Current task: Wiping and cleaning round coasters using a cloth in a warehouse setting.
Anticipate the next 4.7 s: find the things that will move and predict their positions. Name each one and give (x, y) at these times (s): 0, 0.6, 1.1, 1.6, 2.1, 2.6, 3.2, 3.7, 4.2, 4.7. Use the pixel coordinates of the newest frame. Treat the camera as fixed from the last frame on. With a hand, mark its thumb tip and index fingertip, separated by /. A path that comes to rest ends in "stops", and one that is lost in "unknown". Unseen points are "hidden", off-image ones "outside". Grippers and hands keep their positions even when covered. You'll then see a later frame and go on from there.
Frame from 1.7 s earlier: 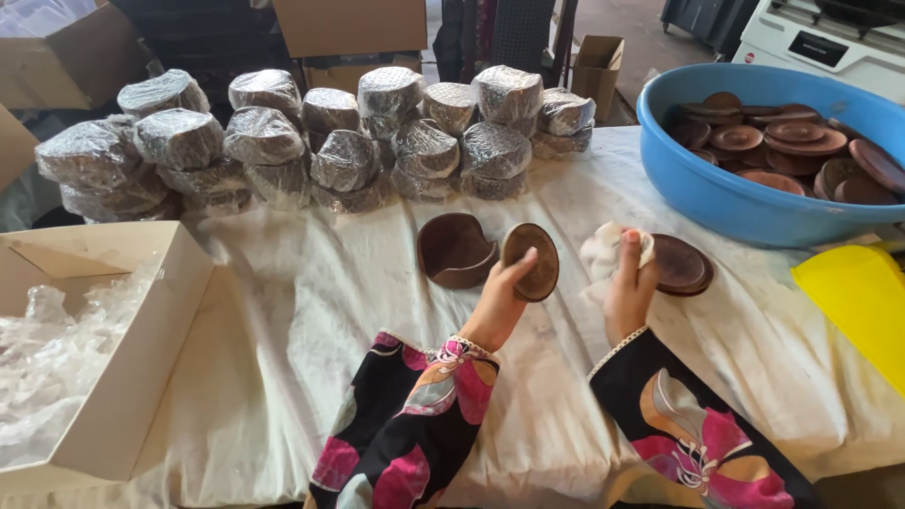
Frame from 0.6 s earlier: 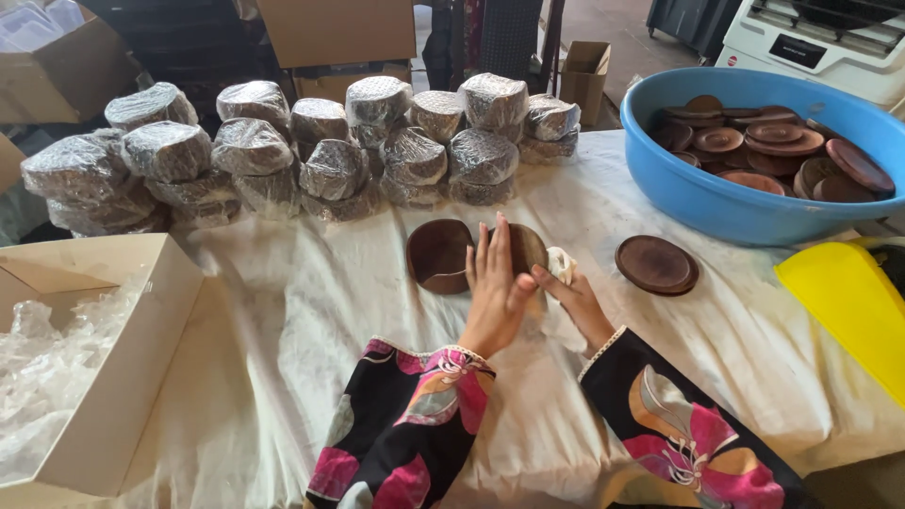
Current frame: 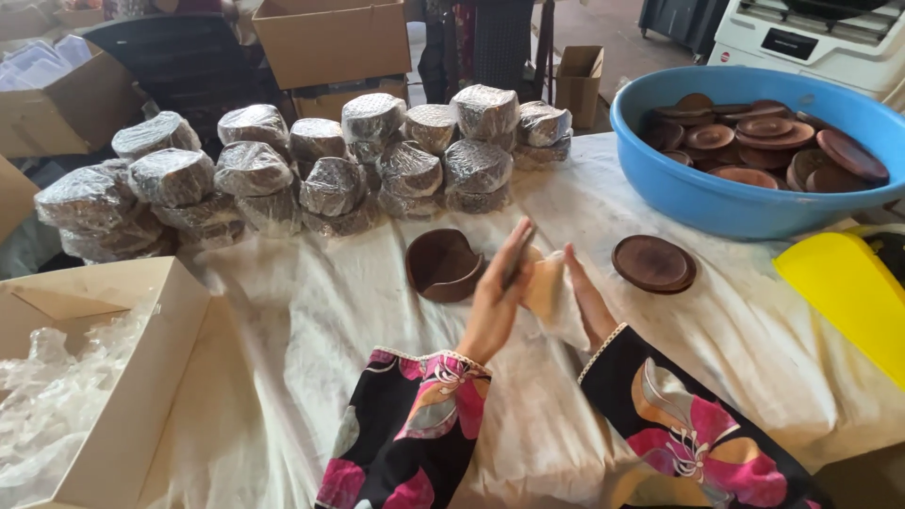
white cleaning cloth: (549, 290) (573, 267) (546, 284) (554, 279) (544, 284) (569, 262) (565, 306) (571, 298) (575, 275) (561, 316)
golden-brown round wooden coaster: (516, 257) (529, 270) (525, 266) (519, 273) (510, 262) (537, 276) (536, 266) (537, 261) (543, 265) (528, 259)
left hand: (529, 273)/(521, 226) (520, 264)/(471, 224) (518, 260)/(514, 226) (513, 258)/(486, 215) (507, 257)/(509, 236) (567, 311)/(513, 224) (561, 304)/(514, 227) (519, 262)/(524, 240) (569, 323)/(521, 247) (509, 258)/(513, 244)
right hand: (572, 246)/(524, 264) (541, 267)/(538, 257) (572, 248)/(541, 253) (527, 282)/(518, 271) (553, 253)/(532, 265) (545, 265)/(533, 255) (567, 247)/(545, 261) (552, 258)/(544, 257) (546, 264)/(530, 254) (543, 259)/(537, 276)

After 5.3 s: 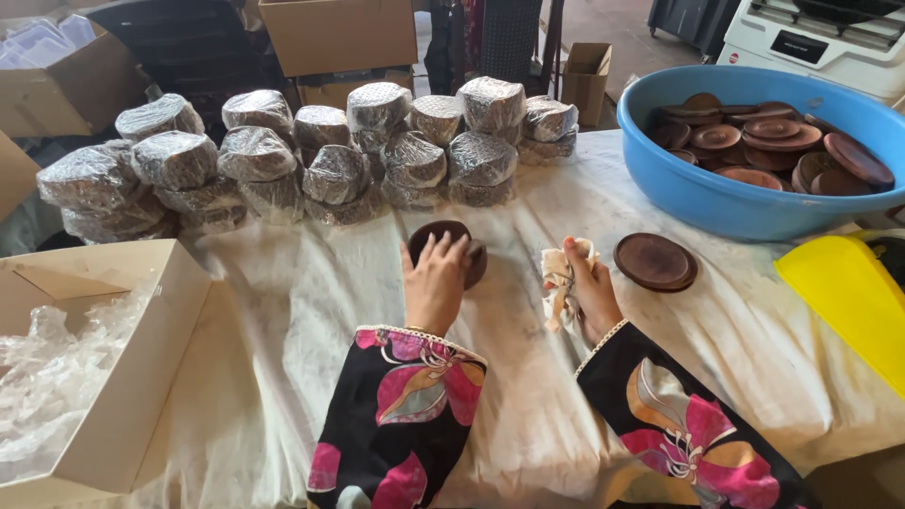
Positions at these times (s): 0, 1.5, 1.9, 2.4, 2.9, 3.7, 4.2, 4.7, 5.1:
white cleaning cloth: (559, 283) (600, 249) (549, 267) (509, 276) (531, 271) (543, 287) (505, 287) (508, 296) (517, 282)
dark brown round wooden coaster: (653, 260) (598, 233) (501, 273) (503, 292) (516, 303) (504, 292) (487, 277) (490, 271) (504, 299)
left hand: (458, 252)/(464, 232) (522, 264)/(524, 252) (464, 239)/(507, 239) (477, 246)/(518, 252) (498, 254)/(541, 263) (493, 247)/(526, 245) (465, 240)/(500, 229) (461, 242)/(504, 236) (494, 251)/(535, 260)
right hand: (570, 240)/(556, 258) (607, 252)/(609, 229) (562, 248)/(560, 228) (529, 299)/(505, 269) (534, 269)/(540, 257) (563, 266)/(555, 267) (497, 311)/(483, 279) (522, 324)/(504, 308) (519, 306)/(505, 282)

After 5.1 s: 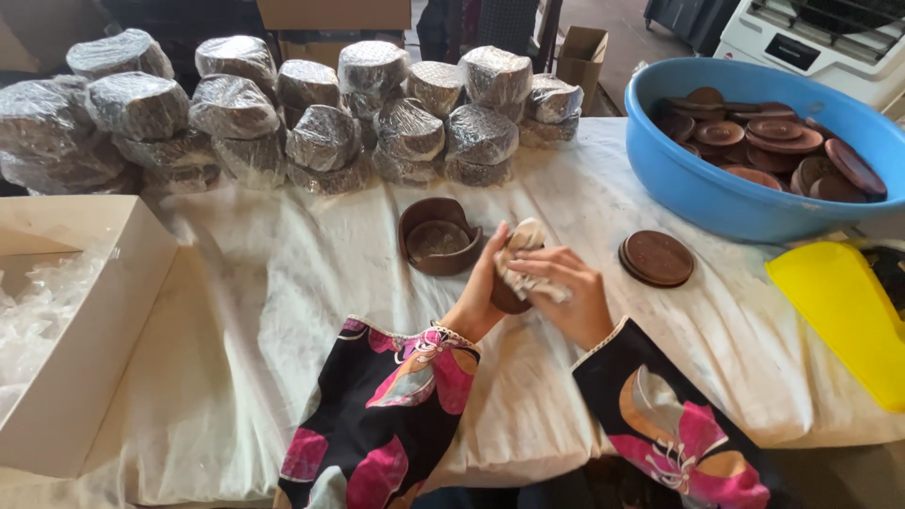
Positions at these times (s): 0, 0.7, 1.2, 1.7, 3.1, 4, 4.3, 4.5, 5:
white cleaning cloth: (525, 263) (511, 287) (513, 283) (514, 283) (553, 255) (545, 274) (531, 292) (541, 278) (538, 288)
dark brown round wooden coaster: (509, 280) (508, 252) (516, 254) (522, 264) (527, 270) (516, 254) (531, 256) (516, 253) (522, 252)
left hand: (500, 229)/(540, 241) (479, 220)/(522, 212) (494, 223)/(534, 218) (496, 230)/(546, 239) (500, 225)/(544, 222) (484, 215)/(533, 207) (503, 227)/(544, 241) (483, 217)/(532, 207) (490, 214)/(542, 204)
right hand: (524, 288)/(514, 262) (515, 304)/(497, 285) (514, 302)/(497, 285) (518, 297)/(502, 278) (551, 265)/(544, 242) (538, 280)/(537, 266) (528, 298)/(514, 282) (541, 287)/(532, 271) (523, 296)/(520, 287)

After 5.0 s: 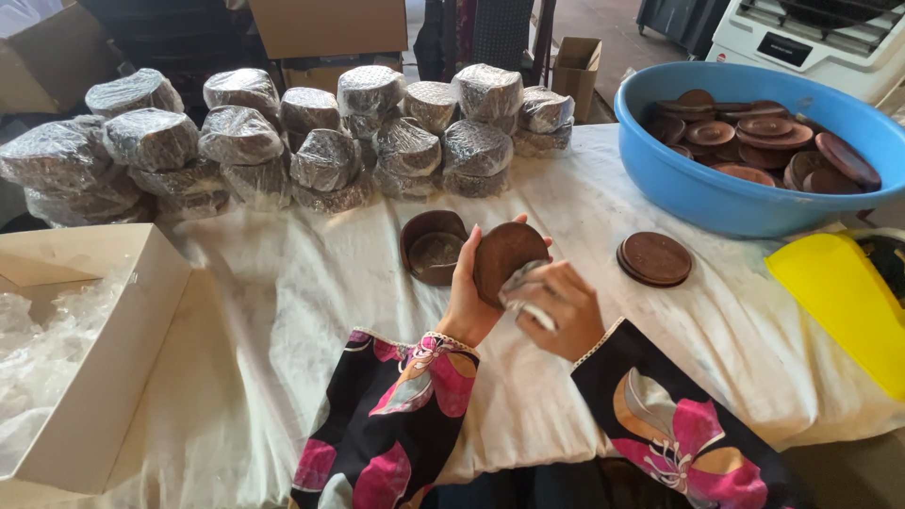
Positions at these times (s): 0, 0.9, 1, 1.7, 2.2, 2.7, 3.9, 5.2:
white cleaning cloth: (526, 297) (519, 268) (517, 274) (577, 272) (500, 255) hidden (502, 280) (571, 262)
dark brown round wooden coaster: (509, 263) (499, 271) (498, 272) (514, 260) (524, 250) (532, 260) (516, 259) (513, 268)
left hand: (475, 227)/(526, 216) (472, 230)/(525, 241) (465, 232)/(522, 243) (496, 241)/(510, 234) (441, 240)/(506, 251) (567, 308)/(538, 237) (445, 241)/(514, 238) (495, 247)/(511, 242)
right hand: (512, 306)/(508, 297) (504, 313)/(496, 252) (501, 314)/(497, 251) (545, 255)/(549, 265) (482, 319)/(480, 265) (557, 252)/(524, 239) (475, 347)/(483, 267) (534, 259)/(543, 266)

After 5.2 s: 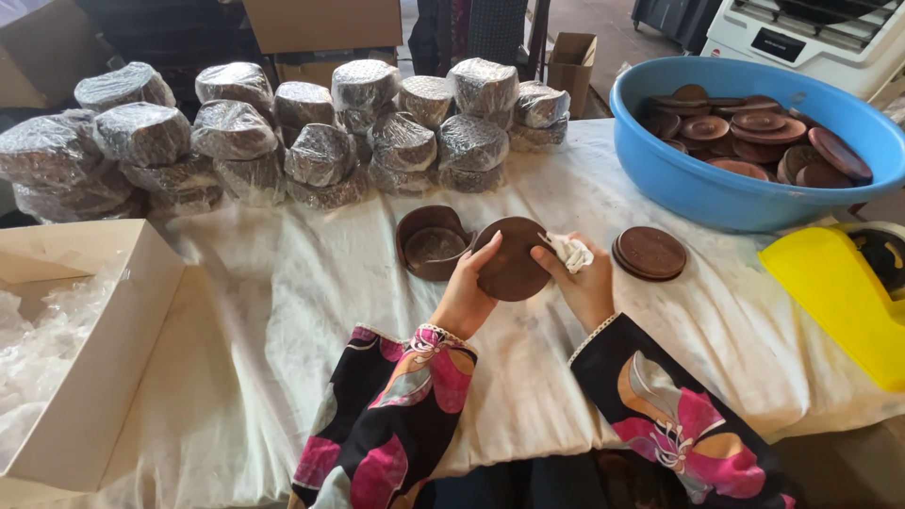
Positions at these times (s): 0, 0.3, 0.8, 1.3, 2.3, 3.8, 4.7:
white cleaning cloth: (570, 253) (514, 242) (533, 242) (569, 255) (498, 255) (498, 261) (557, 263)
dark brown round wooden coaster: (512, 259) (504, 276) (518, 265) (529, 231) (487, 234) (498, 237) (515, 241)
left hand: (494, 237)/(510, 233) (492, 242)/(520, 248) (477, 230)/(541, 225) (543, 256)/(520, 204) (425, 222)/(494, 226) (461, 226)/(509, 225) (505, 243)/(482, 205)
right hand: (533, 250)/(542, 257) (506, 281)/(527, 219) (519, 262)/(540, 207) (545, 243)/(541, 228) (483, 305)/(494, 234) (489, 304)/(510, 231) (546, 235)/(539, 224)

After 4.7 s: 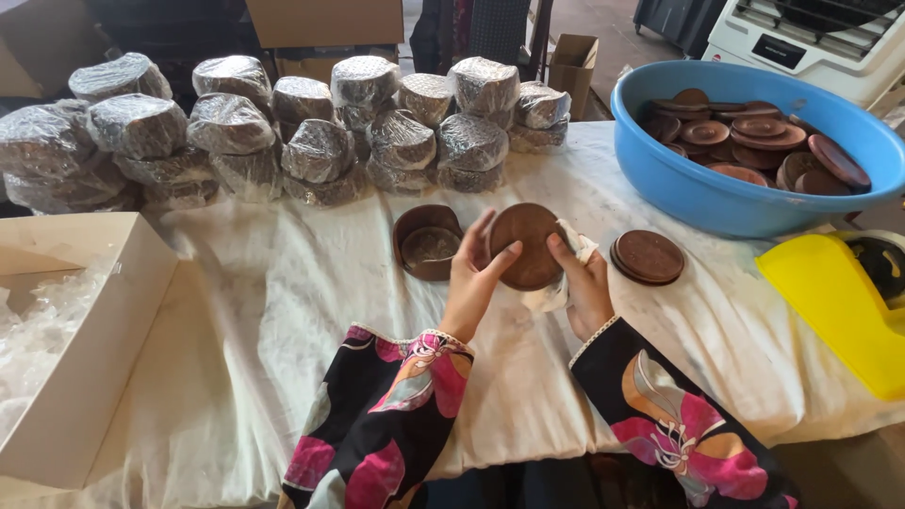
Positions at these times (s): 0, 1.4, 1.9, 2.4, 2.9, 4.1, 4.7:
white cleaning cloth: (566, 269) (547, 268) (577, 252) (528, 255) (570, 261) (550, 277) (613, 237)
dark brown round wooden coaster: (525, 246) (502, 240) (501, 257) (505, 252) (532, 250) (435, 230) (439, 242)
left hand: (515, 247)/(493, 209) (473, 230)/(515, 231) (492, 243)/(504, 234) (446, 228)/(516, 217) (529, 281)/(514, 215) (466, 250)/(400, 209) (406, 210)/(382, 192)
right hand: (555, 241)/(548, 229) (517, 270)/(524, 244) (555, 243)/(559, 241) (502, 279)/(525, 216) (544, 244)/(542, 231) (564, 228)/(541, 242) (585, 233)/(608, 217)

